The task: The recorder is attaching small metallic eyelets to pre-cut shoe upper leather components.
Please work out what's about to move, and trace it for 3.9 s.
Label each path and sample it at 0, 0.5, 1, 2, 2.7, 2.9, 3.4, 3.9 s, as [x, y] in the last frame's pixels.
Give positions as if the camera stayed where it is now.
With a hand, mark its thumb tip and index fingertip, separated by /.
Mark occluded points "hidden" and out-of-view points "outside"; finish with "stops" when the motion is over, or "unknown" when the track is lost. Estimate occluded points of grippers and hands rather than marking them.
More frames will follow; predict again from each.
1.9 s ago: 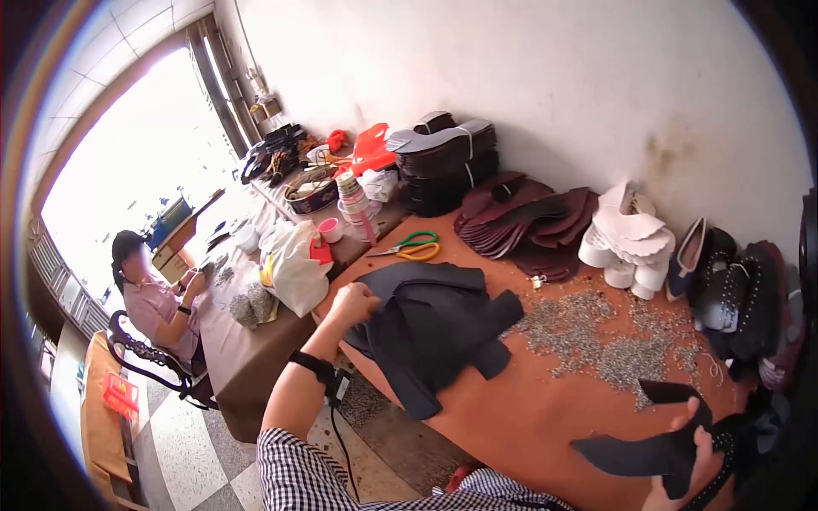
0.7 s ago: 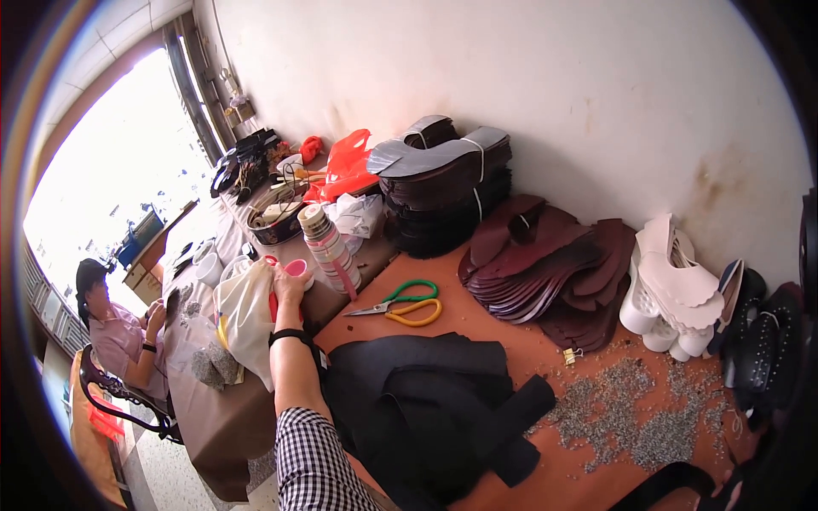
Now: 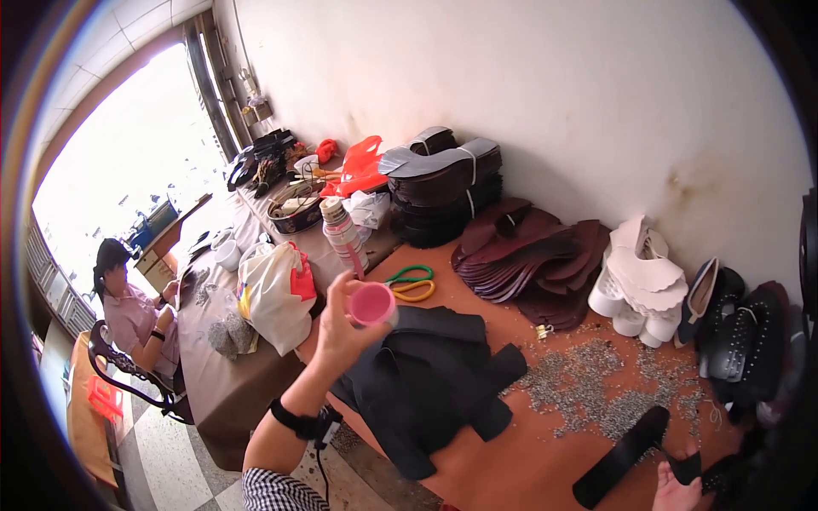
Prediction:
black leather shoe upper: [649, 432] [660, 477] [669, 479] [688, 477] [694, 472] [695, 474] [693, 477] [694, 484]
left hand: [385, 324]/[346, 273] outside/[642, 471] unknown
right hand: [701, 473]/[692, 441] [681, 496]/[689, 472] [693, 493]/[691, 489] [704, 489]/[697, 484] [691, 495]/[689, 496] [690, 495]/[690, 495] [691, 496]/[692, 499] [684, 503]/[690, 501]

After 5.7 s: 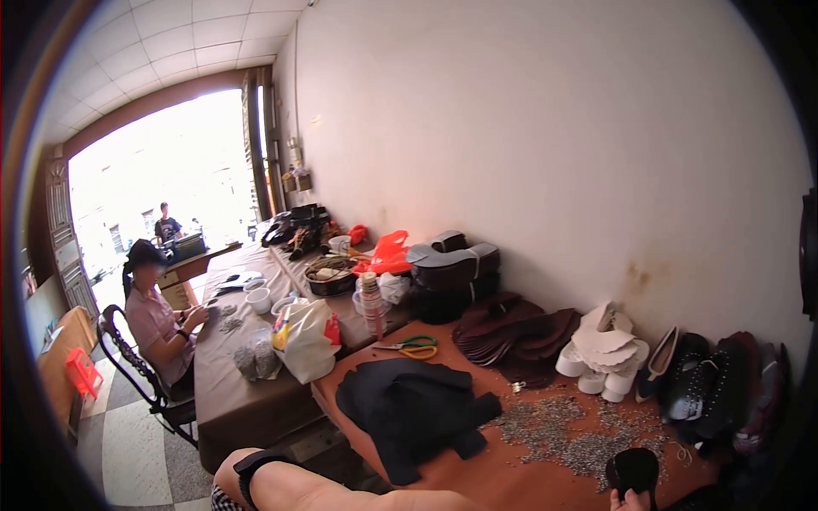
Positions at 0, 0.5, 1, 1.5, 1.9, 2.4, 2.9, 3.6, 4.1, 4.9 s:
pink thermos cup lid: hidden [318, 450] [277, 389] [334, 281] [360, 286] stops
black leather shoe upper: [633, 470] [623, 453] [625, 450] [633, 474] [636, 479] [636, 452] outside outside [621, 509] [636, 476]
right hand: [635, 487]/[635, 494] [637, 467]/[629, 464] [637, 467]/[630, 461] [645, 483]/[644, 492] [649, 486]/[651, 484] [630, 473]/[628, 478] [661, 495]/[646, 481] outside outside [637, 487]/[638, 488]

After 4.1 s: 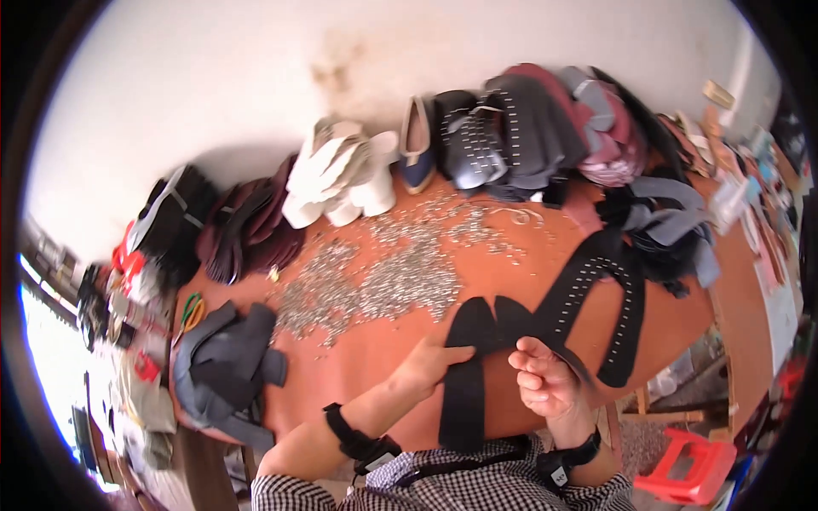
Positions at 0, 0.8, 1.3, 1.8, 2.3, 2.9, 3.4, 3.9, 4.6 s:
black leather shoe upper: [492, 330] [467, 293] [463, 283] [452, 293] [446, 298] [441, 302] [439, 301] [416, 298] [431, 296]
left hand: [473, 347]/[479, 336] [380, 337]/[381, 330] [322, 309]/[326, 305] [353, 325]/[347, 324] [344, 331]/[341, 324] [317, 309]/[315, 309] [311, 305]/[313, 304] [311, 302]/[309, 305] [316, 309]/[314, 309]
right hand: [531, 355]/[522, 347] [482, 306]/[482, 308] [465, 301]/[462, 296] [457, 308]/[455, 308] [449, 320]/[452, 323] [445, 328]/[442, 325] [443, 326]/[444, 320] [421, 321]/[423, 316] [438, 320]/[442, 317]

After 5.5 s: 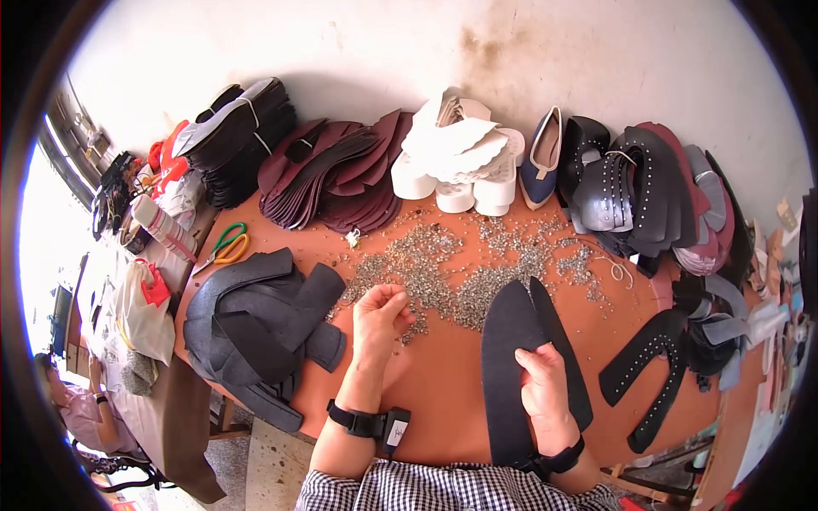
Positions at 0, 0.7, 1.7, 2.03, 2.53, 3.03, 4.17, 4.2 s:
left hand: [402, 293]/[404, 293] [400, 293]/[405, 297] [407, 305]/[407, 301] [498, 354]/[502, 349] [508, 360]/[510, 352] [514, 357]/[494, 306] [501, 338]/[498, 305] [491, 330]/[489, 300]
right hand: [517, 350]/[529, 355] [515, 352]/[527, 357] [511, 354]/[525, 358] [506, 356]/[513, 363] [505, 362]/[513, 368] [506, 366]/[514, 363] [527, 357]/[532, 362] [528, 358]/[534, 363]

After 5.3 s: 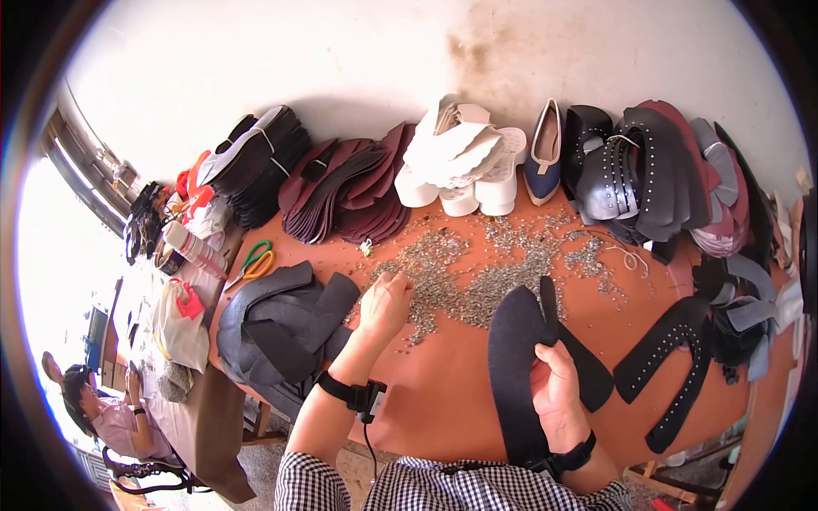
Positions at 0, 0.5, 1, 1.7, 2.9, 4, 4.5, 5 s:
left hand: [411, 292]/[408, 289] [416, 295]/[408, 292] [407, 289]/[408, 284] [407, 295]/[406, 294] [407, 288]/[404, 290] [437, 327]/[444, 326] [496, 357]/[496, 352] [511, 360]/[512, 352]
right hand: [538, 348]/[538, 333] [539, 351]/[540, 334] [533, 344]/[550, 355] [531, 348]/[544, 358] [537, 344]/[548, 355] [522, 353]/[530, 357] [515, 355]/[518, 360] [512, 361]/[512, 364]

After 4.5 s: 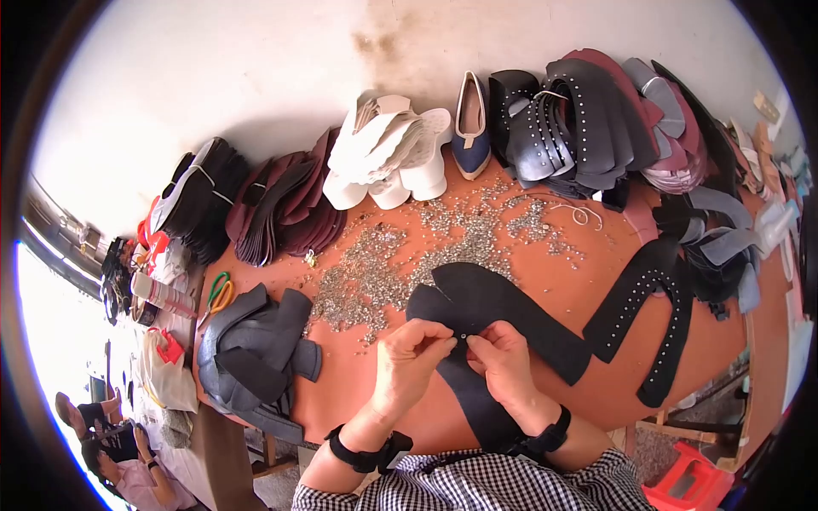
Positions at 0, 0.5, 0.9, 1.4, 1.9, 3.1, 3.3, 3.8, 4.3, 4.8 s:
small metal eyelet: [463, 336] hidden hidden hidden hidden hidden hidden [454, 359] stops
left hand: [448, 342]/[446, 336] [465, 342]/[462, 334] [459, 339]/[456, 334] [460, 341]/[457, 337] [464, 335]/[455, 331] [461, 344]/[422, 281] [459, 352]/[421, 289] [454, 347]/[435, 289] [463, 346]/[456, 339] [446, 349]/[442, 350]
right hand: [470, 336]/[475, 341] [468, 342]/[469, 346] [463, 346]/[464, 352] [462, 350]/[465, 354] [463, 350]/[468, 356] [470, 347]/[469, 351] [471, 348]/[468, 350] [474, 353]/[471, 353] [474, 346]/[473, 348] [475, 340]/[474, 351]

